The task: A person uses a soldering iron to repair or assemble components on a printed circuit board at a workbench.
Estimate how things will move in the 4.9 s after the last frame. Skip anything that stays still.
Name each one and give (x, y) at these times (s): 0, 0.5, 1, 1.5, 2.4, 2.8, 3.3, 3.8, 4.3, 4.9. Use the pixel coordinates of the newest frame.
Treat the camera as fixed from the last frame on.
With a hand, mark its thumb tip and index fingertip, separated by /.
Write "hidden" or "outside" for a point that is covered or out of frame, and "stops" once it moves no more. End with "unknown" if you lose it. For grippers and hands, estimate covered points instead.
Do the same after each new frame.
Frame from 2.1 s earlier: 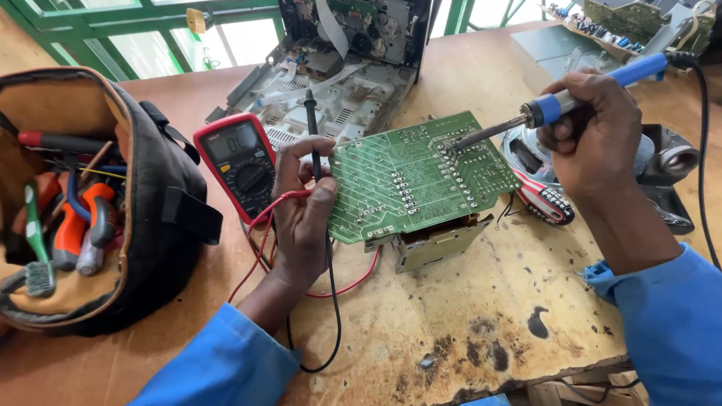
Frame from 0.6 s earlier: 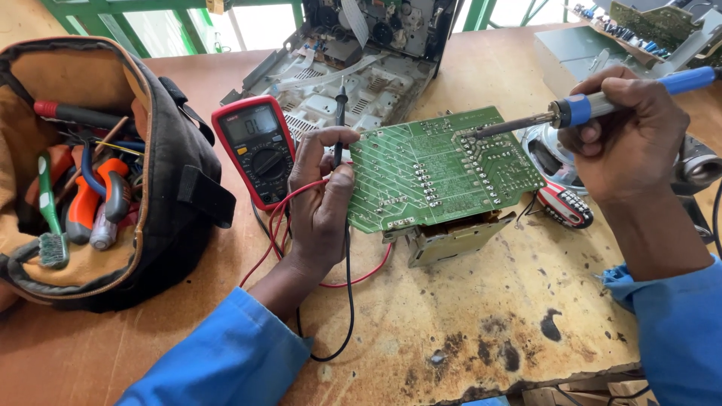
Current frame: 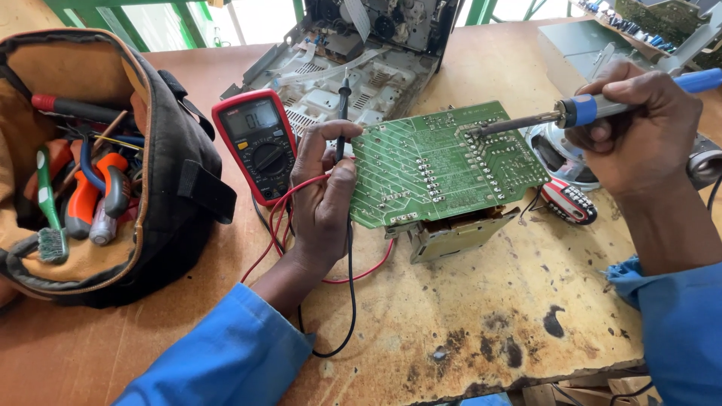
black multimeter probe: (342, 117) (343, 116) (346, 112) (347, 112) (342, 111) (351, 120) (346, 144) (344, 189) (345, 194) hidden
red multimeter probe: (325, 177) (325, 176) (321, 178) (321, 178) (318, 178) (318, 178) (322, 175) (368, 232) (361, 233) (359, 232)
left hand: (345, 165)/(361, 139) (344, 164)/(362, 138) (345, 162)/(365, 146) (343, 162)/(366, 149) (340, 161)/(363, 145) (340, 161)/(364, 143) (354, 157)/(374, 138) (360, 151)/(380, 125) (360, 151)/(380, 128) (357, 157)/(380, 142)
right hand: (617, 92)/(595, 98) (625, 97)/(596, 95) (628, 101)/(603, 103) (626, 104)/(612, 108) (621, 98)/(609, 106) (621, 102)/(609, 104) (621, 100)/(606, 102) (629, 92)/(608, 96) (622, 99)/(599, 98) (618, 97)/(596, 97)

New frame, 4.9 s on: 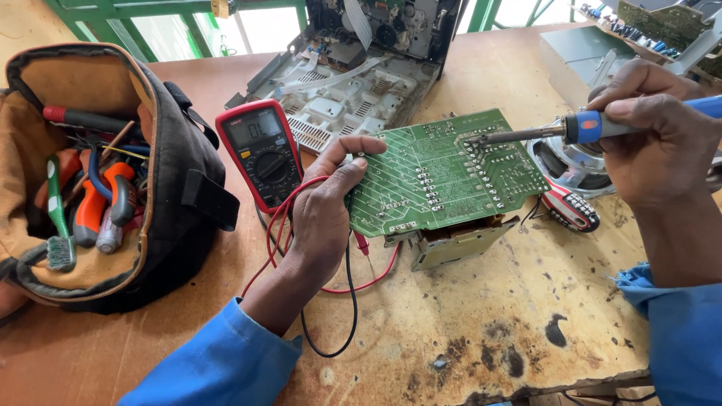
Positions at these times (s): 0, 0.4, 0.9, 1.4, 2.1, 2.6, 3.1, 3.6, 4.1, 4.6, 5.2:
blue soldering iron: (589, 126) (589, 127) (590, 128) (591, 125) (586, 98) (554, 114) (561, 115) (533, 113) (614, 106) (628, 146) (629, 151)
green circuit board: (441, 174) (441, 174) (441, 173) (441, 173) (442, 174) (441, 173) (443, 169) (459, 183) (462, 185) stops
black multimeter probe: hidden hidden hidden hidden hidden hidden hidden (374, 204) (372, 195) (371, 187) (376, 180)
red multimeter probe: (361, 240) (361, 241) (361, 241) (361, 240) (361, 243) (369, 243) (390, 253) (414, 287) (359, 235) (360, 215) (386, 221)
left hand: (360, 166)/(382, 151) (361, 168)/(385, 154) (362, 165)/(384, 154) (363, 165)/(385, 156) (401, 198)/(389, 162) (402, 197)/(383, 161) (405, 194)/(381, 173) (439, 223)/(441, 217) (388, 197)/(404, 197) (408, 192)/(393, 168) (477, 282)/(436, 180)
right hand: (621, 105)/(599, 105) (621, 109)/(609, 116) (624, 107)/(605, 109) (627, 105)/(603, 107) (621, 93)/(578, 73) (533, 192)/(538, 106) (523, 191)/(537, 119) (519, 139)/(515, 112) (638, 91)/(611, 79) (670, 111)/(650, 132) (668, 122)/(626, 123)

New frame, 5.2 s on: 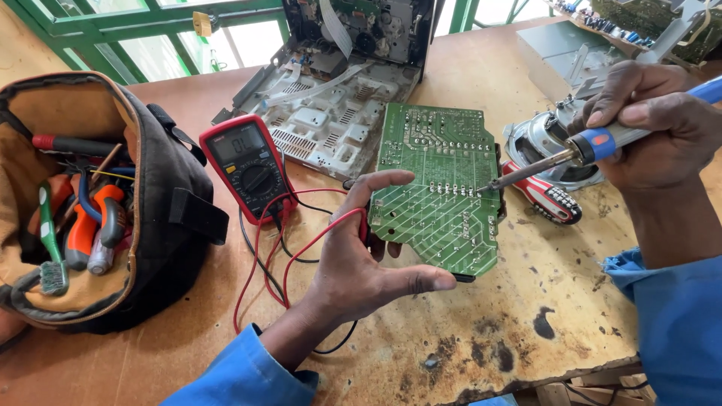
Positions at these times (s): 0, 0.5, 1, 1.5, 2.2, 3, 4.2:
blue soldering iron: (600, 142) (599, 142) (598, 141) (612, 116) (605, 123) (602, 134) (598, 136)
black multimeter probe: (351, 186) (362, 195) (364, 248) (365, 243) (341, 180) (341, 179) (331, 182)
red multimeter probe: (363, 226) (354, 229) (362, 258) (355, 228) (368, 186) (364, 186) (322, 192)
left hand: (451, 279)/(411, 182) (388, 198)/(371, 156) (389, 209)/(389, 169) (382, 193)/(395, 173) (428, 212)/(417, 169) (417, 210)/(404, 176) (351, 181)/(354, 175)
right hand: (633, 112)/(595, 115) (631, 108)/(606, 122) (629, 108)/(605, 121) (649, 82)/(611, 94) (644, 91)/(606, 100) (633, 99)/(605, 111) (631, 101)/(603, 110)

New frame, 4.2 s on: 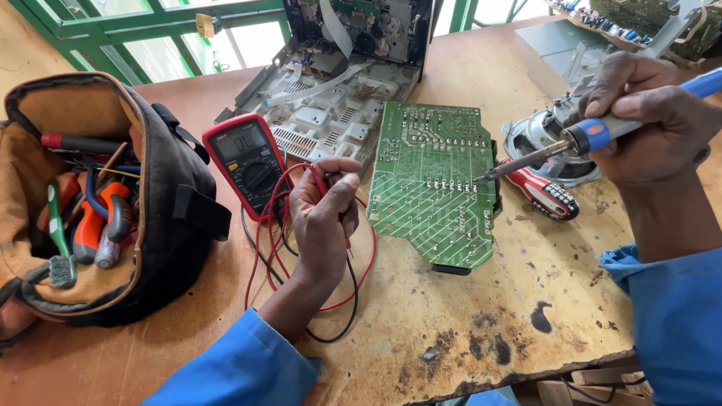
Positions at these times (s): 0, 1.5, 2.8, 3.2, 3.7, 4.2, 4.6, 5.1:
blue soldering iron: (596, 133) (587, 138) (587, 142) stops
black multimeter probe: (333, 179) (323, 185) (323, 186) (323, 186) (313, 182) (319, 184) stops
red multimeter probe: (324, 189) (341, 202) (343, 202) (344, 202) (345, 205) (353, 206) stops
left hand: (352, 178)/(355, 173) (377, 186)/(358, 216) (376, 185)/(359, 216) (376, 185)/(361, 215) (374, 185)/(380, 170) (378, 194)/(388, 187) (377, 194)/(396, 185) (378, 194)/(397, 186)
right hand: (628, 98)/(601, 108) (617, 113)/(587, 113) (612, 114)/(587, 113) (611, 116)/(590, 119) (605, 110)/(597, 121) (601, 123)/(582, 119) (600, 120)/(584, 119) (603, 122)/(590, 123)

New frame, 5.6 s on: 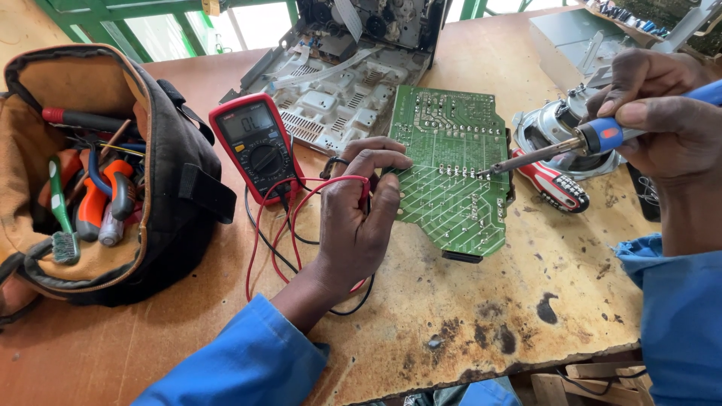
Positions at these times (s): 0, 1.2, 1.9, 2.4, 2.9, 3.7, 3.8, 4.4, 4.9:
blue soldering iron: (605, 134) (596, 132) (583, 118) (573, 109) (579, 114) (576, 114) (573, 115) (569, 113) (566, 112)
right hand: (625, 112)/(612, 113) (616, 104)/(597, 109) (597, 101)/(596, 97) (576, 93)/(582, 89) (590, 96)/(580, 97) (588, 93)/(581, 94) (584, 94)/(588, 95) (576, 93)/(580, 95) (579, 91)/(572, 102)

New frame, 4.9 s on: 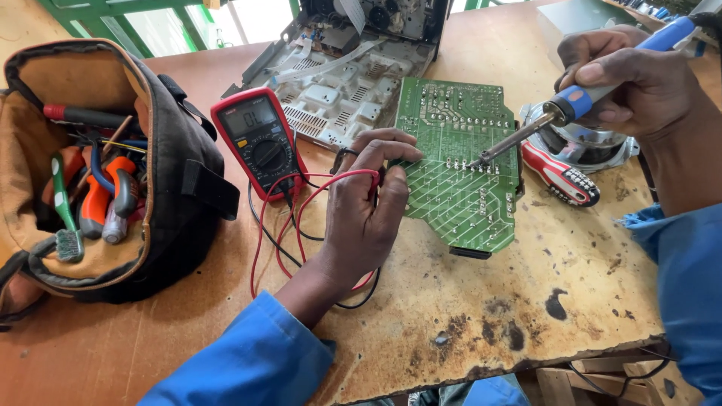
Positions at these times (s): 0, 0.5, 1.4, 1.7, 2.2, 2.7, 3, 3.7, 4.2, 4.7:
right hand: (591, 79)/(583, 90) (579, 80)/(601, 83) (590, 75)/(595, 79) (588, 83)/(579, 88) (588, 84)/(576, 92) (584, 79)/(598, 87) (588, 78)/(569, 82) (583, 78)/(578, 84) (582, 87)/(570, 91) (585, 89)/(571, 90)

